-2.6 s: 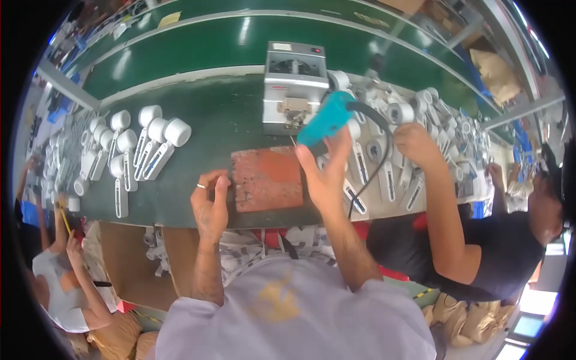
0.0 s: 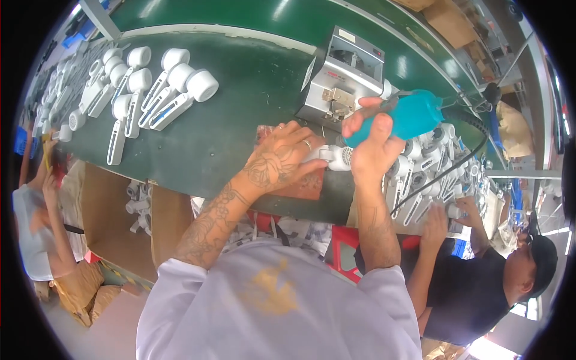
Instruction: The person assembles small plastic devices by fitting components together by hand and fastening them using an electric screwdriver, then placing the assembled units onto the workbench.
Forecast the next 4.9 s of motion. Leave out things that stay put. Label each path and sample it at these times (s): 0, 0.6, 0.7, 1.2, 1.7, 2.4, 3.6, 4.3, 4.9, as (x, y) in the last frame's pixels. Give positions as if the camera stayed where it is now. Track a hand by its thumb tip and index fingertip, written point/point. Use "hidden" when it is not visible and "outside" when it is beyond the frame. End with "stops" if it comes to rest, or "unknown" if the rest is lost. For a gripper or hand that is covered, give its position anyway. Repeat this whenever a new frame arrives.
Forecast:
teal electric screwdriver: (399, 119) (389, 120) (390, 122) (396, 91) (404, 134) (394, 147) (413, 232) (409, 231) (420, 119)
white handheld fan: (322, 157) (321, 157) (321, 157) (323, 157) (325, 157) (325, 155) (95, 124) stops
white handheld fan: (390, 165) (390, 165) (390, 165) (390, 165) (390, 165) (390, 165) (390, 165) (361, 164) (328, 159)
left hand: (322, 164)/(324, 142) (324, 164)/(320, 143) (324, 165)/(321, 144) (313, 155)/(324, 141) (315, 155)/(323, 142) (315, 157)/(323, 143) (316, 129)/(306, 113) (347, 170)/(347, 155) (323, 158)/(325, 144)
right hand: (384, 112)/(367, 103) (372, 115)/(356, 116) (373, 117)/(357, 117) (378, 80)/(367, 77) (395, 129)/(369, 113) (379, 143)/(360, 140) (407, 248)/(384, 212) (404, 246)/(381, 207) (415, 115)/(390, 91)

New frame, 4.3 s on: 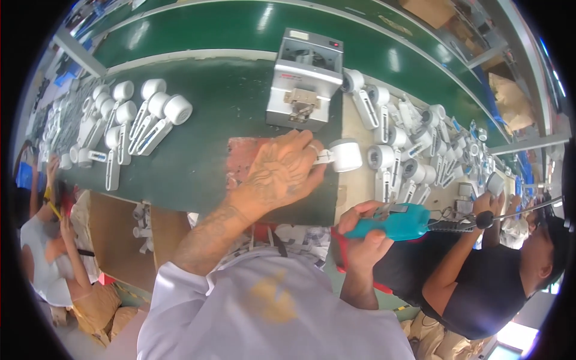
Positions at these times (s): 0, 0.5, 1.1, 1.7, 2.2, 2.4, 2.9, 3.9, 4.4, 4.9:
teal electric screwdriver: (390, 223) (346, 92) (312, 80) (296, 104) (323, 71) (312, 69) (299, 124) (319, 177) (369, 223) (413, 252)
white handheld fan: (324, 157) (290, 159) (283, 155) (282, 157) (285, 156) (286, 157) (286, 154) (285, 184) (165, 143) (98, 120)
left hand: (317, 167)/(314, 151) (292, 159)/(292, 145) (291, 163)/(289, 145) (291, 164)/(292, 142) (289, 161)/(291, 144) (286, 157)/(291, 144) (285, 157)/(289, 145) (278, 196)/(281, 178) (113, 120)/(97, 113) (377, 114)/(368, 99)
right hand: (381, 242)/(358, 201) (355, 90)/(337, 74) (324, 79)/(310, 83) (314, 111)/(310, 110) (334, 66)/(320, 66) (317, 67)/(311, 70) (330, 121)/(321, 111) (395, 168)/(353, 137) (360, 234)/(336, 199) (385, 260)/(365, 220)

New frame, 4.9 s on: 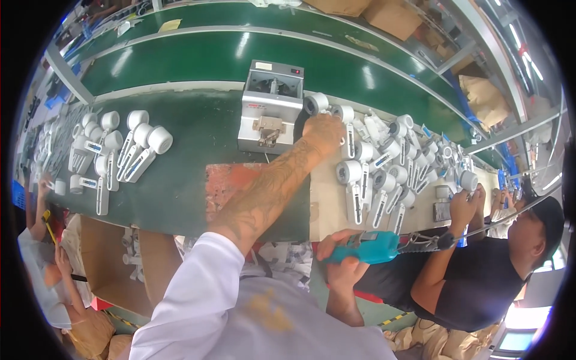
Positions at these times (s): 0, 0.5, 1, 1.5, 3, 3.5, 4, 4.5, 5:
teal electric screwdriver: (365, 249) (355, 225) (289, 182) (253, 151) stops
white handheld fan: (320, 112) (292, 177) (244, 197) (244, 203) (240, 210) stops
white plastic handle cover: hidden hidden (255, 219) (267, 217) (283, 221) (301, 220) (294, 217) (289, 219) (263, 223)
left hand: (344, 134)/(336, 120) (283, 194)/(290, 170) (248, 210)/(250, 199) (247, 206)/(266, 198) (247, 208)/(266, 196) (250, 216)/(266, 198) (246, 216)/(266, 198) (259, 221)/(268, 202) (235, 206)/(265, 198)
right hand: (354, 264)/(335, 231) (348, 242)/(335, 214) (301, 184)/(315, 160) (261, 224)/(269, 194) (269, 226)/(286, 194) (295, 218)/(310, 187) (288, 217)/(302, 187) (279, 223)/(292, 196) (257, 229)/(263, 206)

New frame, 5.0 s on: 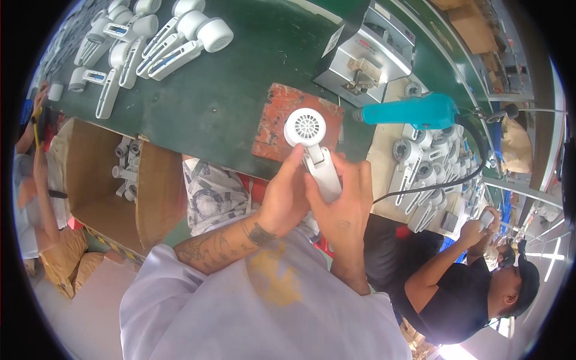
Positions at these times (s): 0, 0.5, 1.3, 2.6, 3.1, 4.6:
teal electric screwdriver: (409, 112) (409, 112) (409, 112) (429, 69) (426, 103) (422, 78)
white handheld fan: (315, 156) (308, 161) (320, 128) (338, 129) stops
white plastic handle cover: (325, 175) (319, 182) (301, 136) hidden hidden hidden
left hand: (298, 145)/(334, 147) (322, 169)/(330, 148) (316, 143)/(311, 127) (335, 139)/(344, 113) (333, 138)/(337, 112) (324, 126)/(337, 111)
right hand: (313, 179)/(333, 156) (312, 187)/(337, 158) (365, 156)/(386, 139) (413, 51)/(394, 53) (407, 88)/(395, 81) (406, 59)/(387, 61)

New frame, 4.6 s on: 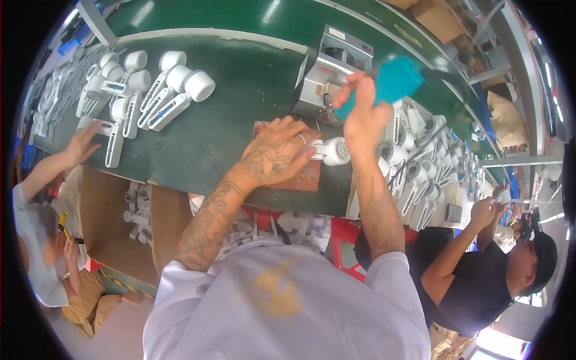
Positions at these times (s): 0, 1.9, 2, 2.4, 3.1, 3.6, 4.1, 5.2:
teal electric screwdriver: (383, 87) (416, 229) (423, 235) (431, 241) (384, 153) (379, 117) stops
white handheld fan: (315, 149) (88, 120) (92, 114) (82, 130) stops
white handheld fan: (395, 177) (395, 177) (395, 177) (382, 180) (338, 172) (332, 176) (305, 174) (303, 176)
white plastic handle cover: hidden hidden hidden hidden (300, 190) (308, 195) (341, 195) (336, 192)
left hand: (308, 150)/(318, 135) (79, 120)/(69, 113) (85, 108)/(74, 104) (374, 197)/(360, 177) (298, 172)/(303, 162) (288, 176)/(310, 168) (296, 172)/(318, 168) (306, 180)/(318, 166)
right hand: (363, 75)/(349, 81) (402, 246)/(379, 212) (405, 249)/(383, 217) (419, 251)/(399, 221) (351, 168)/(367, 148) (303, 201)/(326, 172) (328, 199)/(336, 181) (324, 191)/(331, 176)

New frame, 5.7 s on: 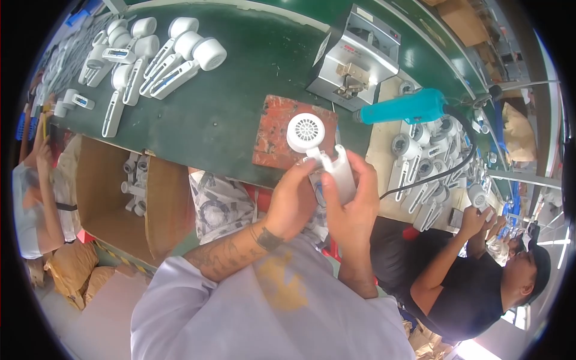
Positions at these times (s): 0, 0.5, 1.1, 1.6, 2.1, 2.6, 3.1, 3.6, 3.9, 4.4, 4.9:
teal electric screwdriver: (403, 108) (403, 108) (403, 108) (403, 108) (403, 108) (415, 137) (451, 122) (413, 62) (420, 92) (405, 96) (431, 83)
white handheld fan: (314, 157) (316, 159) (298, 149) (305, 150) (312, 133) (311, 128) (337, 133) stops
white plastic handle cover: (340, 175) (324, 179) (299, 181) (300, 180) (296, 163) (287, 139) hidden hidden hidden hidden hidden
left hand: (312, 160)/(330, 150) (307, 155)/(334, 154) (295, 158)/(307, 137) (293, 156)/(305, 133) (308, 142)/(308, 131) (297, 143)/(297, 121) (322, 137)/(333, 122) (329, 140)/(332, 118) stops
right hand: (330, 176)/(350, 152) (313, 182)/(332, 165) (300, 206)/(310, 198) (308, 200)/(311, 200) (322, 179)/(334, 160) (395, 133)/(399, 114) (438, 111)/(412, 91) (392, 50)/(377, 55) (405, 82)/(381, 77) (389, 86)/(369, 92) (408, 62)/(392, 58)

